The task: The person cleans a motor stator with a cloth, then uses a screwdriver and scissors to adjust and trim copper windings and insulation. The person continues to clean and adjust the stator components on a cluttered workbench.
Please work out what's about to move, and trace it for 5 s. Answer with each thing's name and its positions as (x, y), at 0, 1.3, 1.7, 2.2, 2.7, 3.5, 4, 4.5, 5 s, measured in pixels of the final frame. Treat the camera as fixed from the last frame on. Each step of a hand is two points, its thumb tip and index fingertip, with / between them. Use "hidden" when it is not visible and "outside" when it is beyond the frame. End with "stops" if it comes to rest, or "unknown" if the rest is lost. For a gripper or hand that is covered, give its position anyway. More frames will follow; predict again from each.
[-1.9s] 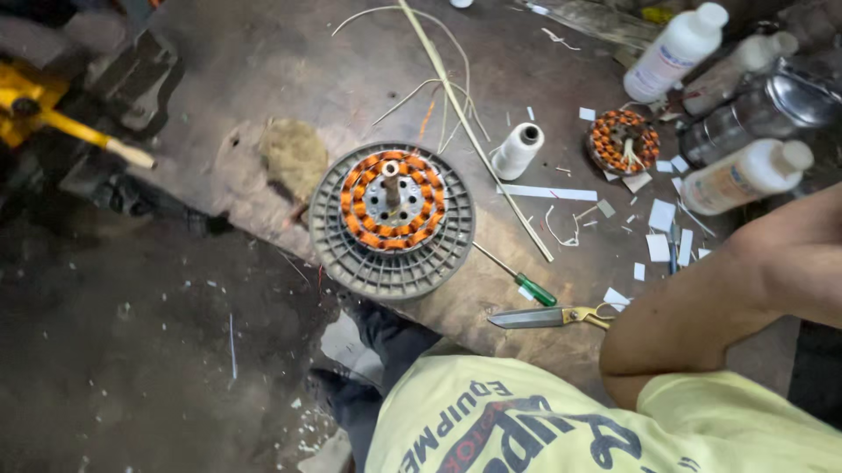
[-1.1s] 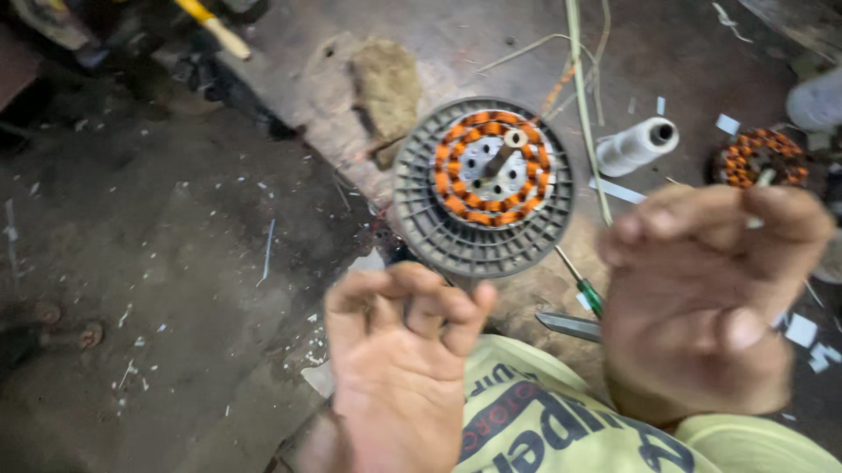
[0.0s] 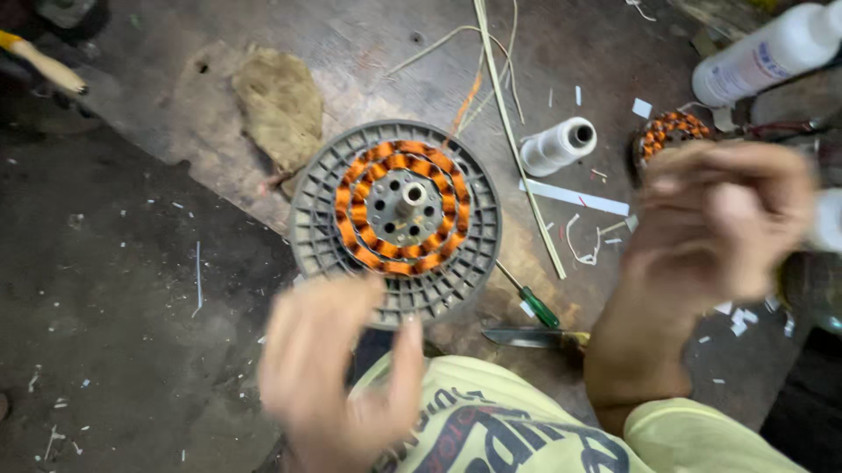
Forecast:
large copper-wound stator with steel shaft: (401, 208) (401, 208) (401, 208) (392, 201) (477, 299) (490, 289) (468, 282) (436, 278) (470, 302)
brown cleaning cloth: (279, 112) (332, 387) (579, 302) (489, 295) (491, 307) (485, 281) (495, 301) (499, 292) (485, 326)
left hand: (406, 305)/(380, 273) outside/(287, 389) (369, 387)/(339, 336) (395, 220)/(357, 142) (478, 299)/(397, 231) (490, 283)/(428, 257) (449, 296)/(393, 264) (411, 305)/(335, 276) (441, 319)/(401, 279)
right hand: (737, 197)/(714, 165) outside/(381, 355) (660, 338)/(656, 269) (541, 281)/(539, 258) (549, 285)/(522, 239) (536, 306)/(508, 260) (536, 335)/(535, 237) (554, 305)/(506, 252) (502, 311)/(486, 242)

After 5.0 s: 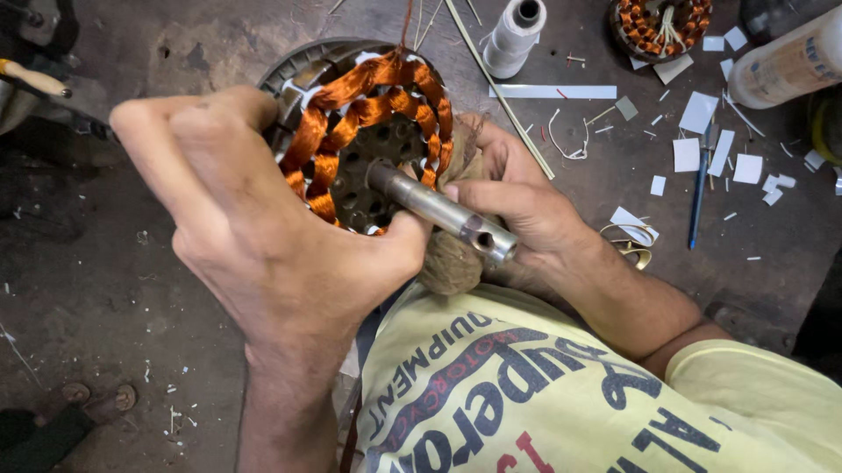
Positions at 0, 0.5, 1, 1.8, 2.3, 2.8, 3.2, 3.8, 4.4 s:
large copper-wound stator with steel shaft: (362, 155) (327, 146) (333, 149) (319, 156) stops
brown cleaning cloth: (458, 223) (544, 185) (500, 128) stops
left hand: (361, 193)/(260, 128) (343, 149)/(240, 114) (352, 152)/(268, 110) (362, 195)/(286, 167) (395, 206)/(386, 184) (389, 197)/(388, 174) (384, 198)/(377, 177) (382, 200)/(375, 179) (384, 200)/(378, 185)
right hand: (452, 192)/(430, 133) (572, 175)/(557, 122) (454, 249)/(459, 193) (450, 180)/(446, 166) (441, 179)/(444, 164) (449, 178)/(437, 172) (446, 174)/(450, 196) (461, 162)/(461, 168) (480, 160)/(484, 140)

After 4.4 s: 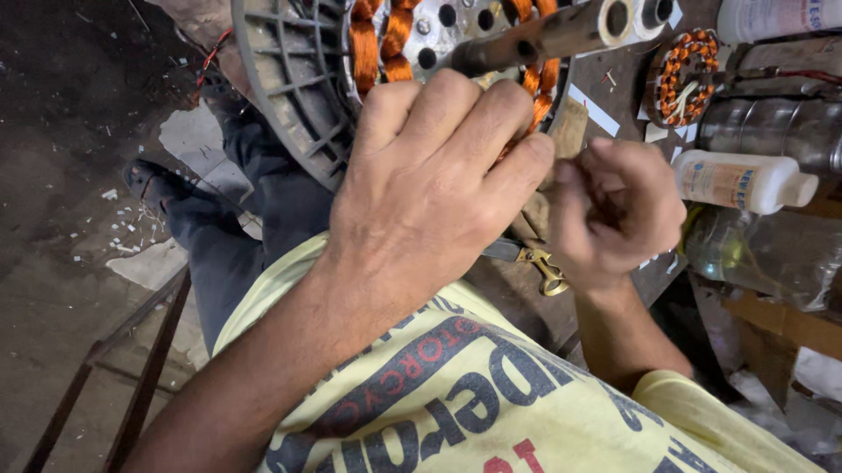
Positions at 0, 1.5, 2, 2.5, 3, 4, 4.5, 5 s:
left hand: (514, 166)/(518, 144) (510, 175)/(519, 148) (515, 171)/(527, 142) (513, 176)/(519, 148) (511, 168)/(530, 126) (513, 174)/(532, 133) (509, 178)/(522, 145) (511, 172)/(532, 132)
right hand: (574, 157)/(603, 143) (559, 152)/(563, 148) (584, 158)/(561, 157) (563, 161)/(556, 162) (574, 163)/(567, 161) (578, 160)/(564, 167) (571, 138)/(576, 140) (565, 159)/(570, 164)

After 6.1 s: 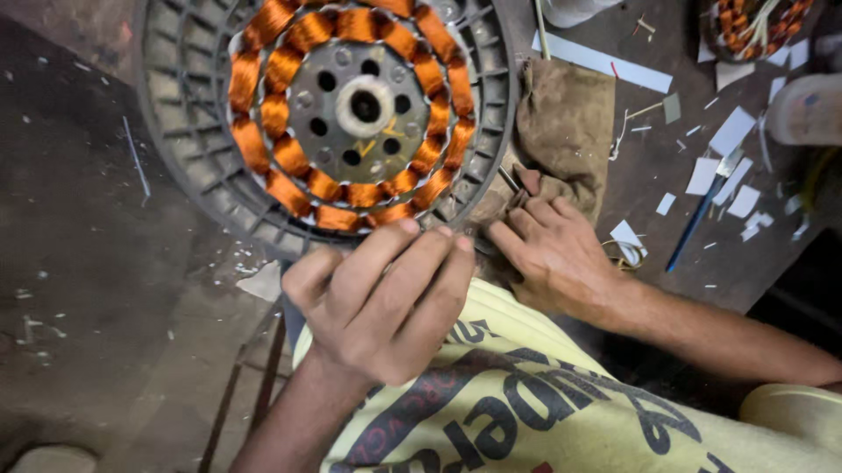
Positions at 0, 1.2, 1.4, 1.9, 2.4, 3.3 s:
brass-handled scissors: (608, 256) (564, 261) (564, 235) (560, 231) (559, 226) (541, 248)
left hand: (448, 254)/(462, 242) (473, 272)/(470, 263) (484, 279)/(480, 263) (489, 279)/(492, 261) (488, 270)/(492, 257) outside
right hand: (521, 273)/(503, 234) (544, 270)/(514, 257) (523, 250)/(512, 253) (526, 248)/(516, 241) (527, 239)/(527, 237) (489, 195)/(487, 185)

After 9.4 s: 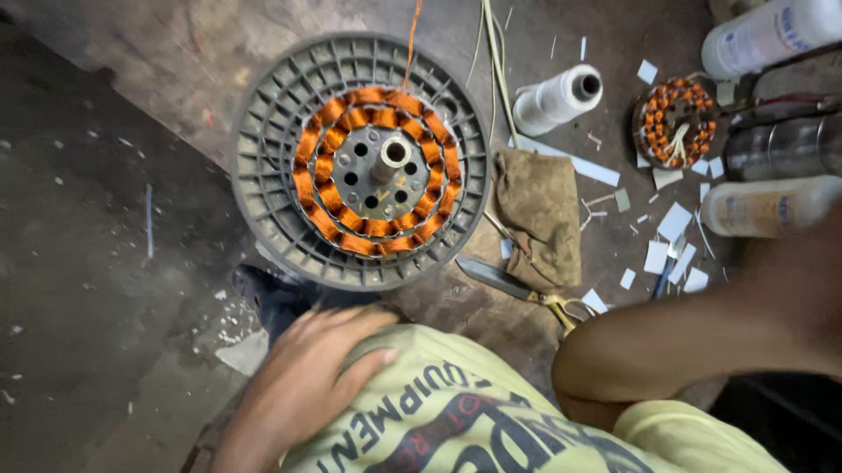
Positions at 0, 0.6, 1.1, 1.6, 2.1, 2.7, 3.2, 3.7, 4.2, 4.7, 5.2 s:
short cream insulation sleeve: hidden (478, 274) (492, 279) (494, 281) (496, 278) (493, 258) (485, 264) (489, 253) (490, 255) (497, 253) (541, 231)
left hand: (395, 360)/(394, 320) (432, 269)/(443, 230) (440, 262)/(445, 236) (447, 257)/(448, 229) (452, 253)/(451, 231) (448, 255)/(451, 227) (448, 252)/(449, 232) (446, 256)/(451, 232) (447, 252)/(450, 232) (452, 253)/(449, 235) (474, 269)/(473, 256)

